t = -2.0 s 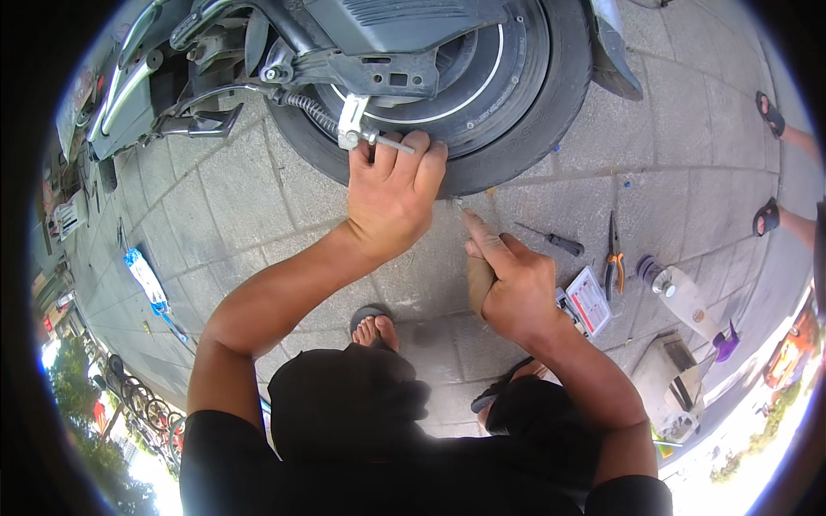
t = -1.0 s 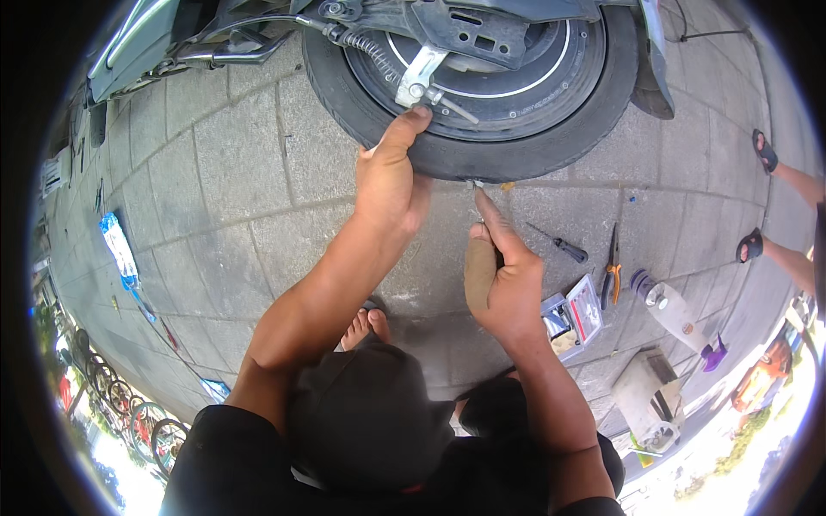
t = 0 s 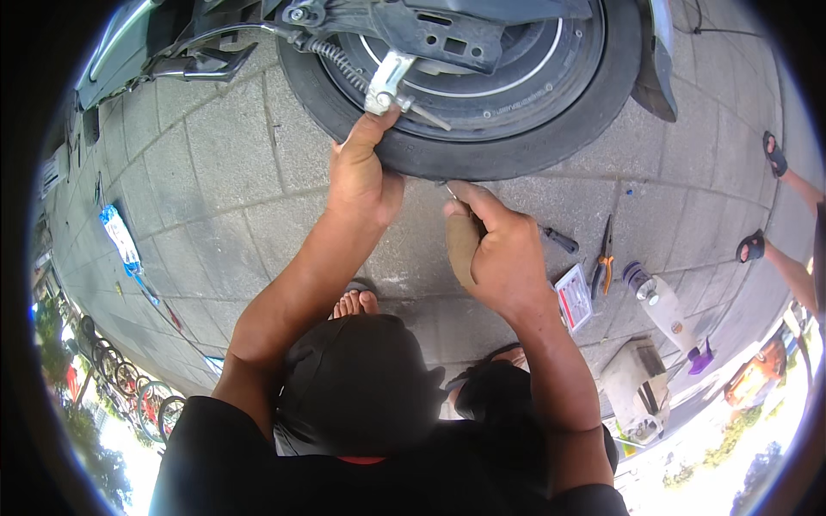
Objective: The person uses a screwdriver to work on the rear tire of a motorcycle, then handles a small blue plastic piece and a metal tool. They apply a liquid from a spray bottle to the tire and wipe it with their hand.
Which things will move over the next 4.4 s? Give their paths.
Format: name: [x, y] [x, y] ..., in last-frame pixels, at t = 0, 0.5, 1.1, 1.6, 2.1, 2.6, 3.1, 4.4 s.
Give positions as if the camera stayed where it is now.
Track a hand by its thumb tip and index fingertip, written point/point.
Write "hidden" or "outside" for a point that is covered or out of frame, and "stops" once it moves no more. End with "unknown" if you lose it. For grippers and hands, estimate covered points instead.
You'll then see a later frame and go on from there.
black-handled screwdriver tool: [467, 217] [459, 217] [523, 314] [486, 316] [489, 313] [492, 310] stops
motorcycle rear wheel: [465, 45] [464, 37] [465, 21] [489, 38] [478, 28] [467, 18] [470, 23] [459, 25]
left hand: [391, 107]/[396, 93] [390, 92]/[388, 78] [423, 100]/[418, 85] [460, 186]/[480, 140] [482, 149]/[483, 93] [501, 131]/[490, 73] [508, 127]/[506, 77] [455, 136]/[470, 87]
right hand: [459, 207]/[461, 190] [446, 226]/[458, 211] [520, 328]/[528, 305] [497, 342]/[492, 312] [490, 328]/[482, 301] [492, 322]/[490, 304] [549, 314]/[553, 303] [534, 299]/[538, 282]

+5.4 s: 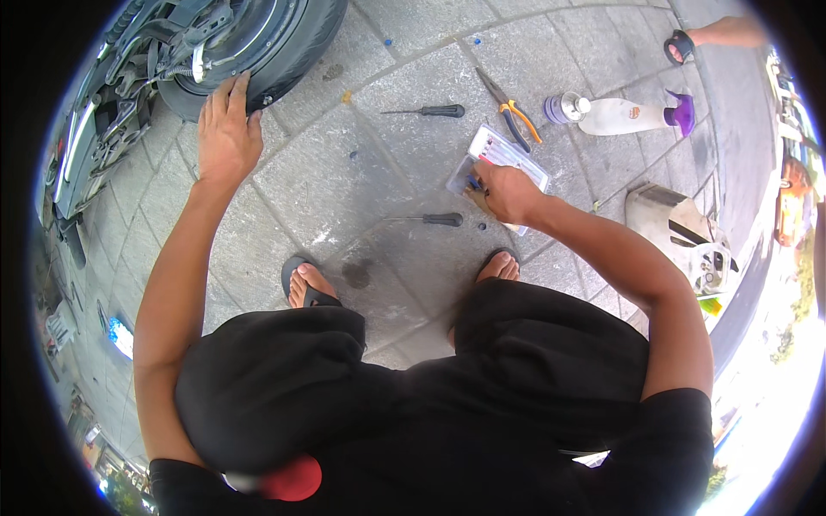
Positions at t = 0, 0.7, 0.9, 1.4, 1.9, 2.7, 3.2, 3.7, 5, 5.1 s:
black utility knife: hidden hidden hidden [474, 180] [436, 178] [319, 125] [271, 92] [271, 92] [266, 99] [266, 99]
left hand: [252, 109]/[246, 69] [251, 108]/[245, 67] [251, 111]/[246, 71] [249, 113]/[246, 71] [387, 162]/[380, 168] [291, 132]/[298, 139] [258, 119]/[272, 126] [257, 121]/[272, 120] [265, 119]/[271, 125] [266, 119]/[272, 126]
right hand: [476, 195]/[482, 182] [476, 188]/[485, 183] [472, 189]/[482, 184] [472, 185]/[480, 177] [428, 167]/[423, 171] [329, 122]/[329, 116] [288, 90]/[284, 83] [284, 88]/[272, 84] [294, 89]/[267, 88] [290, 89]/[268, 89]

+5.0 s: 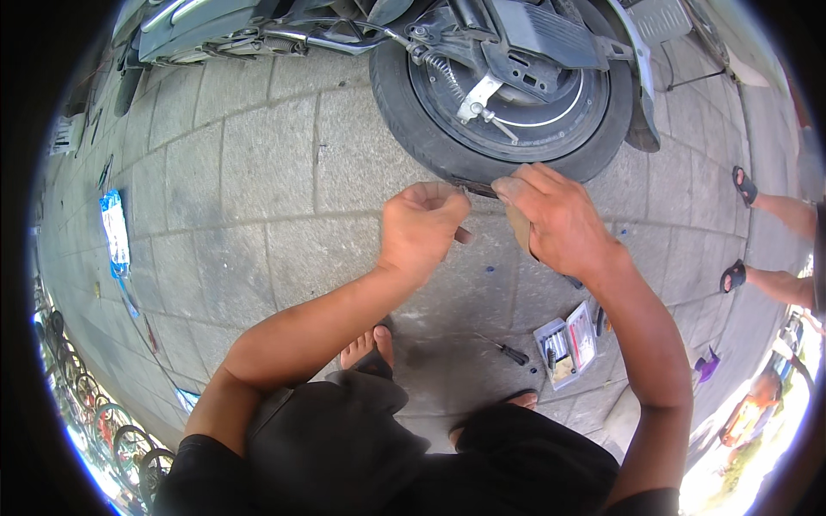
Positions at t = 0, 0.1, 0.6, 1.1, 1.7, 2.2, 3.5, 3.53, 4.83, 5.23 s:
black utility knife: [489, 191] [490, 192] [481, 190] [447, 177] [441, 174] [448, 176] [451, 177] [452, 177] [458, 179] [449, 174]
left hand: [463, 196]/[456, 199] [462, 196]/[455, 199] [455, 194]/[442, 191] [426, 180]/[410, 175] [425, 178]/[408, 172] [420, 181]/[405, 177] [438, 177]/[430, 184] [439, 178]/[431, 186] [433, 174]/[426, 183] [428, 170]/[423, 177]
right hand: [521, 208]/[502, 187] [517, 205]/[502, 187] [511, 209]/[499, 191] [479, 197]/[474, 187] [467, 199]/[464, 190] [472, 203]/[470, 194] [484, 200]/[476, 192] [484, 200]/[476, 191] [487, 207]/[478, 196] [481, 210]/[473, 202]

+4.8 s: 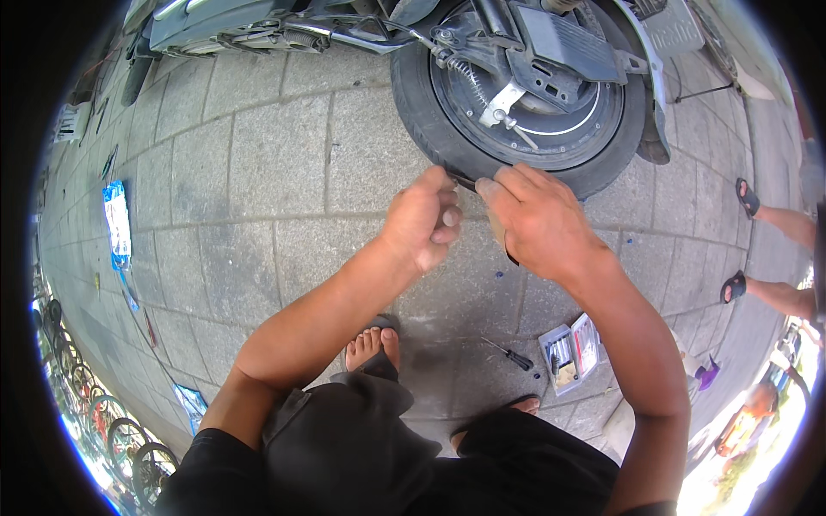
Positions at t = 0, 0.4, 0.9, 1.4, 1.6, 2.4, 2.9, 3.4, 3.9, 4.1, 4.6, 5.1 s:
black utility knife: [472, 184] [464, 179] [454, 172] [446, 169] [463, 180] [560, 333] [555, 368] [561, 351] stops
spray bottle with purple trigger: [694, 368] [694, 368] [694, 368] [694, 368] [694, 368] [694, 368] [694, 368] [694, 368] [713, 398] [720, 406] [501, 303] [487, 300]
motorcycle rear wheel: [521, 90] [521, 90] [521, 90] [521, 90] [521, 90] [521, 90] [521, 90] [532, 89] [547, 94] [539, 92] [543, 95] [544, 98]
left hand: [448, 178]/[440, 187] [442, 174]/[438, 181] [439, 171]/[436, 179] [433, 169]/[429, 176] [432, 173]/[420, 181] [398, 209]/[396, 192] [354, 147]/[345, 140] [380, 86]/[387, 93] [458, 142]/[457, 132] [453, 143]/[451, 133] [466, 152]/[465, 143] [470, 154]/[467, 144]
right hand: [501, 214]/[494, 202] [496, 216]/[488, 208] [490, 210]/[479, 202] [480, 206]/[473, 199] [492, 218]/[486, 209] [571, 344]/[570, 336] [566, 382]/[564, 378] [622, 361]/[624, 358] [709, 334]/[715, 331] [729, 336]/[727, 327] [534, 252]/[531, 242] [520, 242]/[520, 241]

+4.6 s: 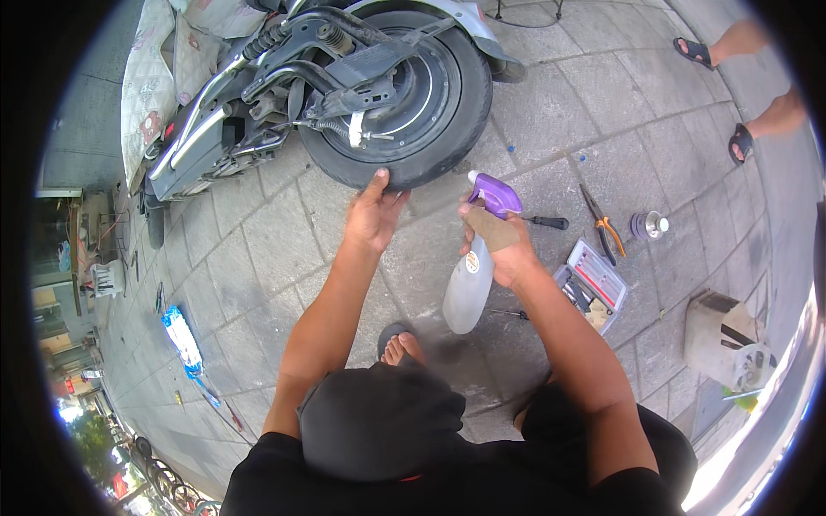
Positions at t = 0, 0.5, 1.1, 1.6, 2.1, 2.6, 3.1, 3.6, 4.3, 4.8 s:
spray bottle with purple trigger: [472, 268] [462, 272] [463, 278] [463, 278] [457, 280] [461, 276] [457, 281] [458, 286] [468, 281] [466, 287]
left hand: [382, 171]/[387, 165] [383, 170]/[388, 165] [381, 171]/[386, 166] [380, 170]/[386, 166] [377, 172]/[384, 168] [368, 173]/[381, 173] [322, 192]/[337, 194] [427, 208]/[430, 202] [373, 188]/[378, 184] [347, 189]/[391, 191]
right hand: [458, 210]/[459, 205] [451, 211]/[457, 210] [455, 220]/[459, 211] [458, 219]/[463, 217] [442, 240]/[445, 218] [441, 227]/[446, 210] [416, 246]/[425, 238] [435, 237]/[443, 233] [448, 229]/[454, 229] [442, 237]/[449, 240]

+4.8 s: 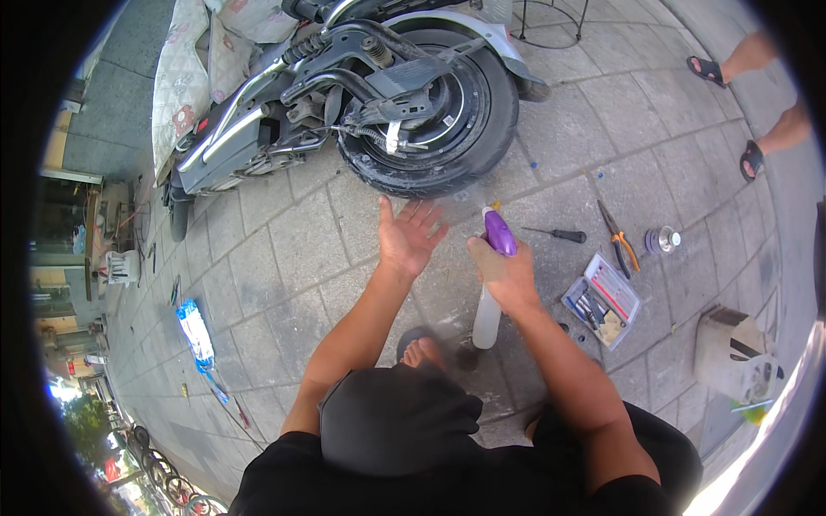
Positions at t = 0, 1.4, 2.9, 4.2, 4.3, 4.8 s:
spray bottle with purple trigger: [490, 292] [505, 281] [509, 281] [521, 281] [517, 284] [489, 287]
left hand: [380, 194]/[420, 200] [368, 183]/[387, 182] [379, 179]/[399, 181] [476, 171]/[483, 179] [472, 174]/[479, 181] [379, 182]/[410, 189]
right hand: [470, 244]/[476, 247] [492, 227]/[494, 239] [496, 224]/[500, 225] [512, 221]/[513, 215] [503, 228]/[506, 220] [463, 243]/[470, 242]

